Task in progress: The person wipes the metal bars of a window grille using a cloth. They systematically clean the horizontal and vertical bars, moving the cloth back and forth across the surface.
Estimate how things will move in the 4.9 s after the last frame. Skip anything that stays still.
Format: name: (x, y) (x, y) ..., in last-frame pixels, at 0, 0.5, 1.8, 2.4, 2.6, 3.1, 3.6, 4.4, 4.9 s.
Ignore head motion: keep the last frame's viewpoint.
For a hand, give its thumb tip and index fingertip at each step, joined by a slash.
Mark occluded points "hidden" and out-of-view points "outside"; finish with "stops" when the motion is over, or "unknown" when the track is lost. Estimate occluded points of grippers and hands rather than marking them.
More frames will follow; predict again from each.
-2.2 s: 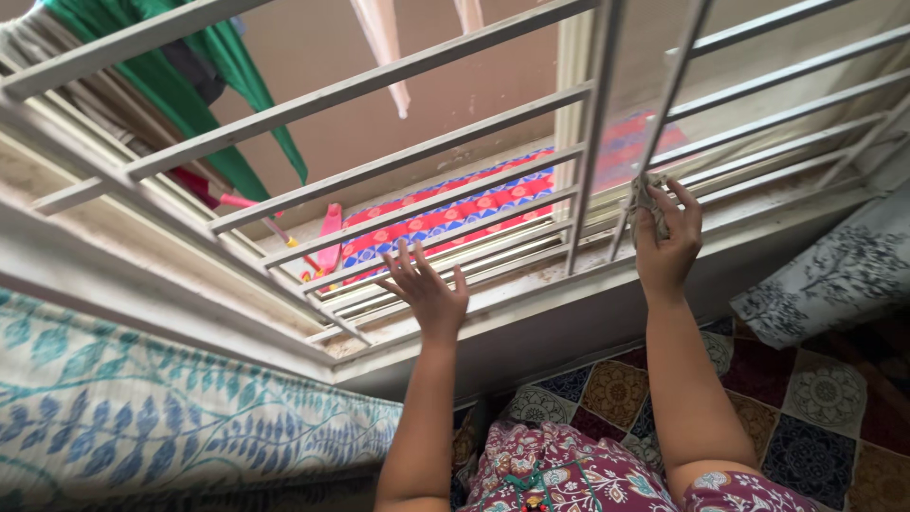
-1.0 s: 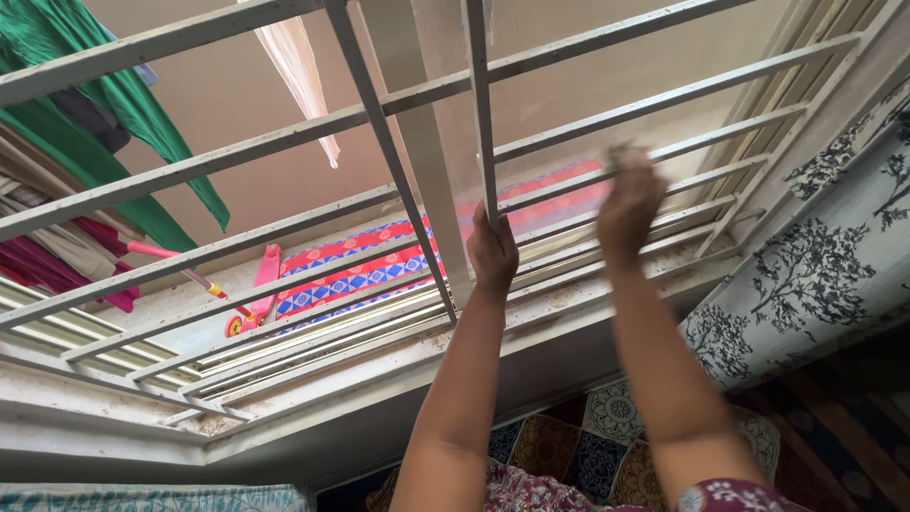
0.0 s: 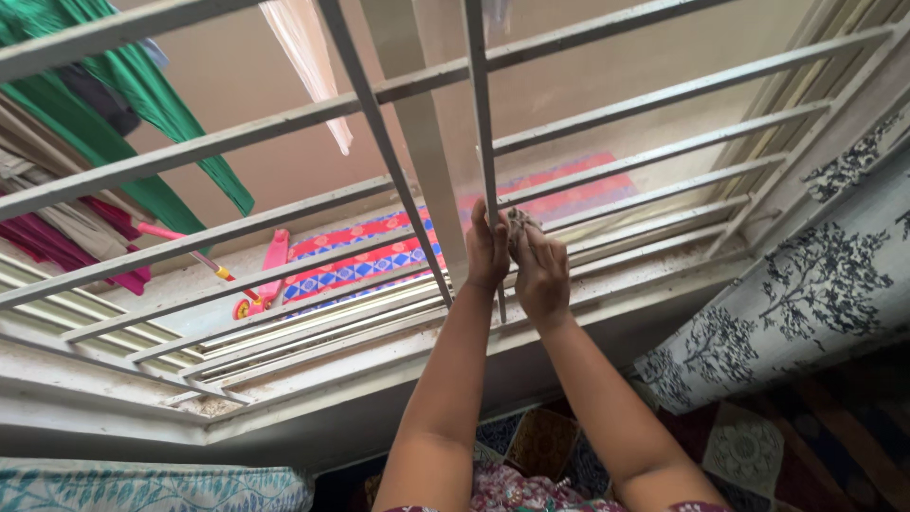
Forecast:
small grey-beige cleaning cloth: (520, 228) (609, 196) (648, 194) (526, 251) (546, 248) (582, 243) (671, 221) (594, 268) (525, 287)
left hand: (503, 224)/(481, 194) (496, 227)/(474, 197) (502, 225)/(482, 195) (510, 230)/(486, 205) (512, 257)/(496, 240) (524, 293)/(510, 287) (520, 301)/(516, 287) (523, 303)/(521, 286) (516, 296)/(518, 282)
right hand: (528, 249)/(526, 224) (608, 221)/(608, 197) (644, 208)/(649, 193) (520, 276)/(515, 254) (560, 266)/(553, 245) (580, 270)/(573, 241) (662, 235)/(670, 215) (604, 287)/(588, 266) (528, 316)/(519, 288)

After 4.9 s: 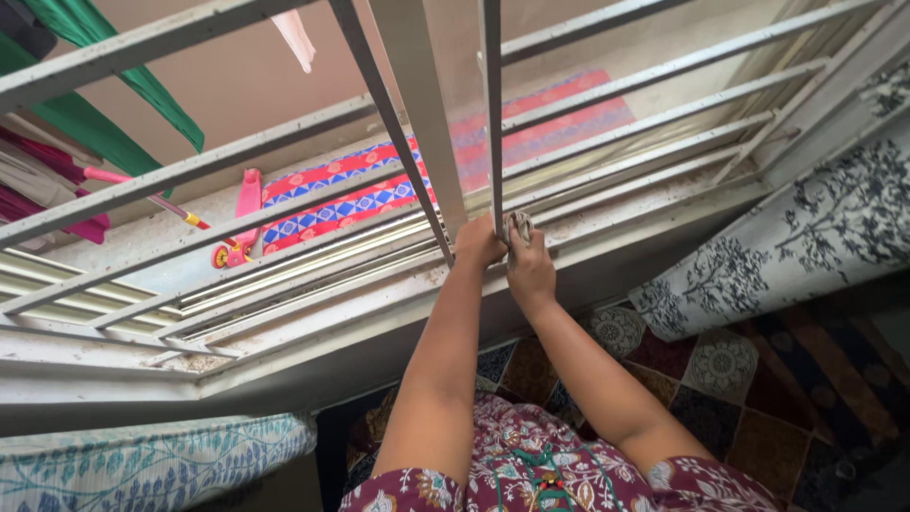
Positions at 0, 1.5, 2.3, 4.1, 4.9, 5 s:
small grey-beige cleaning cloth: (520, 226) (571, 228) (536, 241) hidden (466, 227) (460, 184)
left hand: (510, 236)/(512, 221) (505, 313)/(490, 260) (506, 310)/(493, 256) (447, 252)/(424, 205) (403, 246)/(376, 198) (388, 234)/(370, 187)
right hand: (524, 257)/(514, 227) (561, 238)/(566, 226) (536, 269)/(535, 259) outside (454, 235)/(461, 208) (443, 190)/(465, 155)

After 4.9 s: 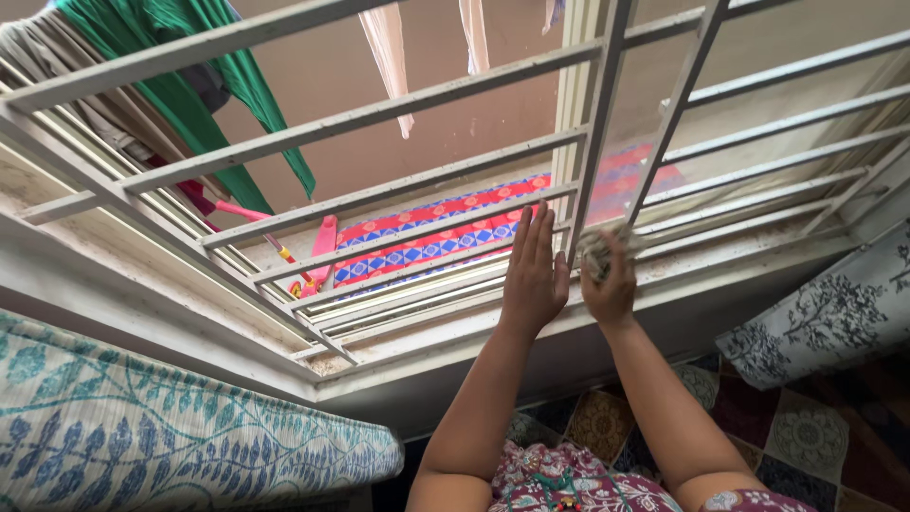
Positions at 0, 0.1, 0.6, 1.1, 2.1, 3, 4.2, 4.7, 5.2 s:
small grey-beige cleaning cloth: (604, 249) (627, 204) (603, 132) (621, 140) (583, 95) (642, 140) (613, 134) (603, 224) (600, 246)
left hand: (560, 257)/(548, 213) (549, 246)/(545, 203) (544, 224)/(529, 183) (540, 228)/(533, 188) (566, 179)/(547, 132) (574, 169)/(554, 122) (573, 161)/(543, 122) (563, 168)/(533, 125) (573, 174)/(554, 168)
right hand: (591, 256)/(603, 232) (608, 209)/(636, 179) (568, 138)/(581, 136) (570, 143)/(600, 132) (584, 103)/(586, 91) (641, 163)/(635, 136) (586, 176)/(585, 146) (586, 243)/(579, 240) (611, 253)/(613, 248)

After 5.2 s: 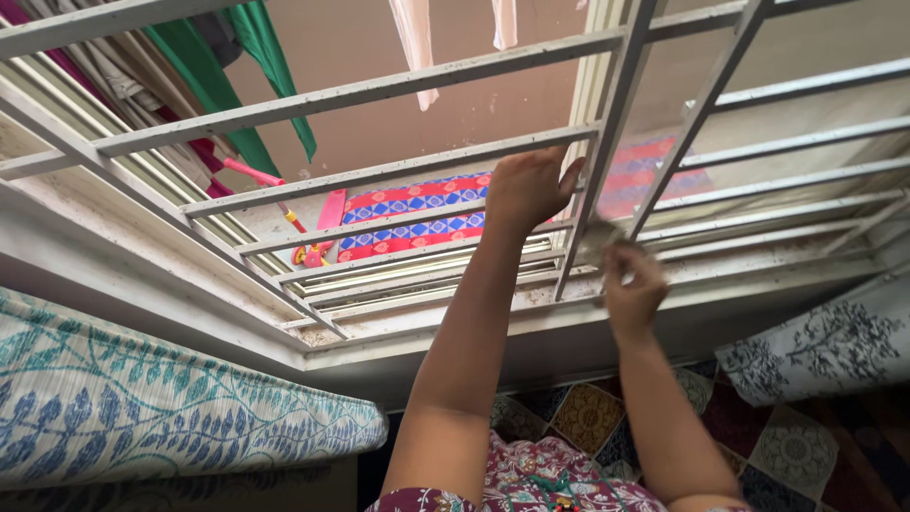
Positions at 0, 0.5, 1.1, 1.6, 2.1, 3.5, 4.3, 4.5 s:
small grey-beige cleaning cloth: (600, 242) (636, 68) (600, 255) (582, 158) (542, 141) (539, 127) (526, 132) (531, 121)
left hand: (579, 163)/(560, 155) (563, 180)/(564, 161) (554, 179)/(563, 162) (554, 190)/(541, 173) (393, 162)/(371, 142) (378, 174)/(370, 147) (362, 182)/(352, 145) (360, 187)/(343, 143)
right hand: (610, 250)/(613, 245) (592, 111)/(641, 75) (581, 246)/(597, 253) (568, 156)/(590, 122) (545, 157)/(549, 106) (529, 143)/(519, 115) (505, 146)/(510, 109) (500, 149)/(532, 107)

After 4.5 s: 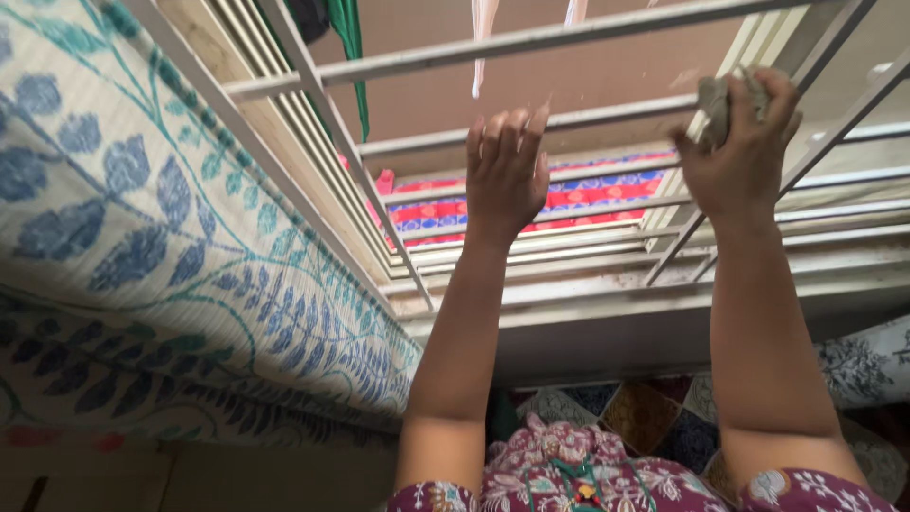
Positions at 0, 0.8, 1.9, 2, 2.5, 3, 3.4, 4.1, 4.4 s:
small grey-beige cleaning cloth: (727, 104) (460, 127) (397, 135) (398, 140) (637, 167) (611, 170) (619, 173) (414, 188) (407, 191)
left hand: (535, 157)/(542, 110) (446, 165)/(436, 133) (379, 234)/(369, 199) (396, 221)/(387, 192) (468, 200)/(451, 183) (470, 203)/(452, 194) (468, 202)/(449, 192) (415, 230)/(409, 200) (429, 230)/(426, 218)
right hand: (685, 130)/(728, 91) (459, 152)/(452, 129) (396, 171)/(387, 135) (406, 178)/(397, 148) (645, 176)/(632, 162) (603, 183)/(601, 163) (624, 182)/(610, 166) (413, 225)/(413, 190) (413, 245)/(409, 220)

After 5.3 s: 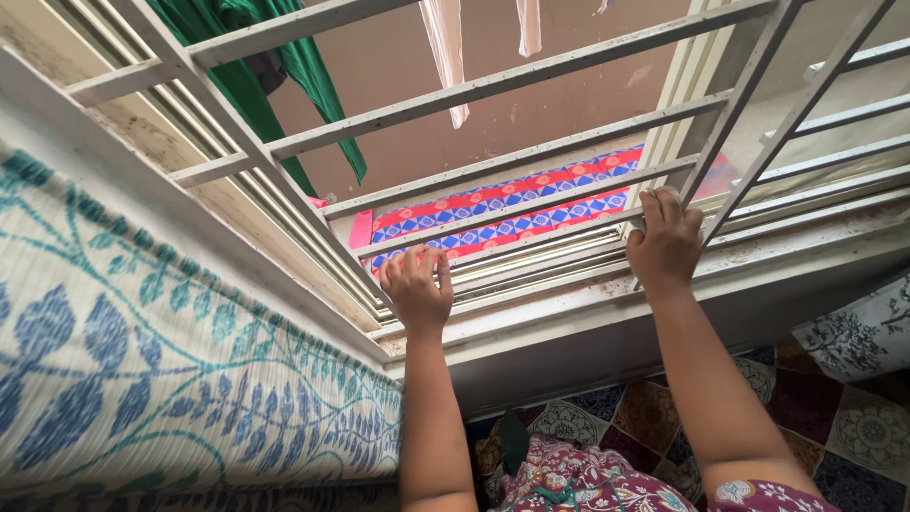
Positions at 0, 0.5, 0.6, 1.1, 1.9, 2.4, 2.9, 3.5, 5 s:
small grey-beige cleaning cloth: (650, 208) (543, 239) (527, 245) (653, 238) (535, 266) (637, 241) (560, 259) (603, 247) (605, 244)
left hand: (443, 256)/(437, 254) (447, 256)/(433, 252) (447, 258)/(431, 254) (480, 290)/(461, 279) (514, 288)/(500, 272) (512, 286)/(498, 273) (510, 285)/(494, 273) (513, 293)/(494, 279) (513, 298)/(493, 277)
right hand: (645, 231)/(645, 196) (534, 268)/(530, 232) (525, 277)/(518, 241) (638, 262)/(660, 220) (535, 292)/(528, 265) (635, 271)/(637, 234) (567, 289)/(555, 258) (591, 266)/(590, 250) (607, 266)/(607, 237)

